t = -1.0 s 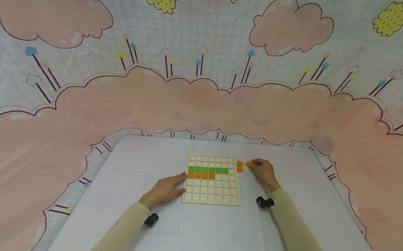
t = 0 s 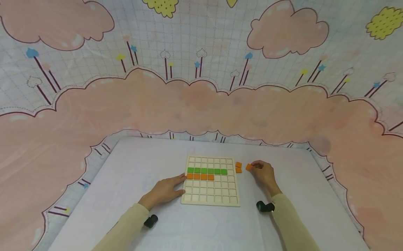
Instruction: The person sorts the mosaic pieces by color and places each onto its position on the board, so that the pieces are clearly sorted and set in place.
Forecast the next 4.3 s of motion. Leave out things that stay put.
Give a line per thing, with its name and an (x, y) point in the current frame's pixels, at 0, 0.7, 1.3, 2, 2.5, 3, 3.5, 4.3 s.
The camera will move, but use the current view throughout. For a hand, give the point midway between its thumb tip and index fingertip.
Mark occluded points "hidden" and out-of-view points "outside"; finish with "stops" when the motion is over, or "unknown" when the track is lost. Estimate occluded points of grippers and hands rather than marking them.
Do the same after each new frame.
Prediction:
orange square tile: (249, 167) (247, 167) (236, 169) (227, 174) (221, 176) (218, 177) stops
right hand: (247, 167) (244, 167) (234, 168) (224, 173) (218, 173) (216, 174) (215, 175) (221, 170)

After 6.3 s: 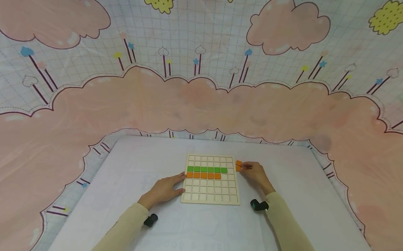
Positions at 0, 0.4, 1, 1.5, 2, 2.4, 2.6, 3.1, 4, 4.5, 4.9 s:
orange square tile: (239, 169) (239, 170) (239, 172) (241, 173) (239, 174) (233, 173) (231, 174) (227, 175) stops
right hand: (237, 168) (236, 171) (237, 172) (240, 172) (238, 172) (232, 172) (229, 172) (225, 174) (222, 175) (226, 169) (232, 165)

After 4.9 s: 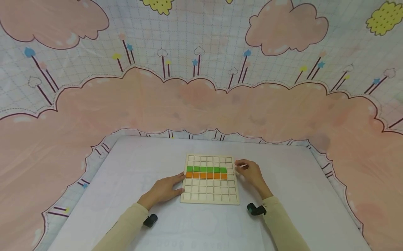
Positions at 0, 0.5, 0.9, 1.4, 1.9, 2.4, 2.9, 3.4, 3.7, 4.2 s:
orange square tile: (238, 164) (238, 163) (238, 163) (238, 163) (239, 164) (240, 166) (238, 167) (235, 171) (233, 172) (232, 175)
right hand: (231, 165) (235, 161) (237, 163) (236, 163) (237, 164) (238, 166) (237, 167) (233, 170) (231, 171) (229, 174)

